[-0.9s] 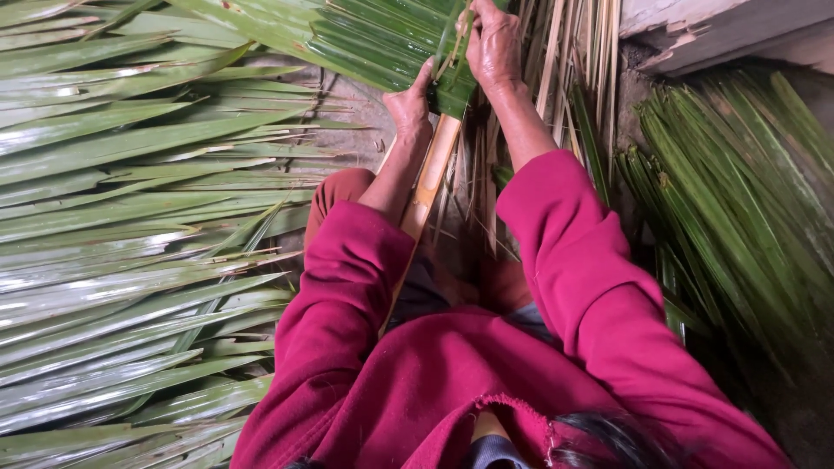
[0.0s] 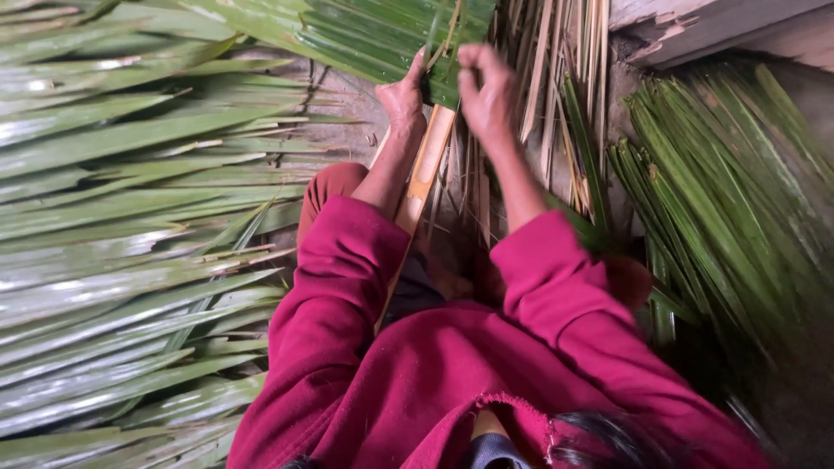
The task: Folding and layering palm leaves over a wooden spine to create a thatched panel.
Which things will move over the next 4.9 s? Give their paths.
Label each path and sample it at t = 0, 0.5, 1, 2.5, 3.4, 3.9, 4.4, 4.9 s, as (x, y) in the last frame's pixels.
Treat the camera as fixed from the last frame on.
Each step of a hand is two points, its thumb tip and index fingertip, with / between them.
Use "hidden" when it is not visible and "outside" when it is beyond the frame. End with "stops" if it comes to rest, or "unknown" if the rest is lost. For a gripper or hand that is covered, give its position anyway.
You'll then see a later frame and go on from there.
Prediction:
thin green stitching strip: (451, 29) (453, 33) (450, 44) (443, 53) (437, 59) stops
left hand: (422, 55)/(422, 70) (427, 68)/(427, 71) (427, 68)/(430, 90) (431, 74)/(444, 33) (433, 78)/(445, 38) stops
right hand: (459, 63)/(458, 51) (434, 85)/(443, 78) (436, 89)/(437, 82) (430, 89)/(433, 84) (427, 99)/(429, 90) (430, 96)/(435, 95) (426, 99)/(428, 85) (427, 98)/(428, 88)

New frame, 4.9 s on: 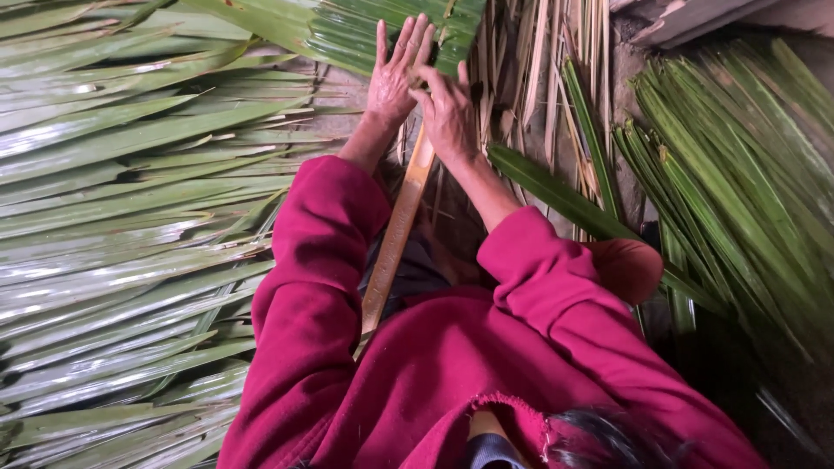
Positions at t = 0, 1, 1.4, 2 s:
thin green stitching strip: (424, 52) (420, 56) (425, 76) (416, 97)
right hand: (416, 91)/(415, 80) (417, 93)/(420, 97) (407, 117)/(415, 121) (398, 133)/(401, 136)

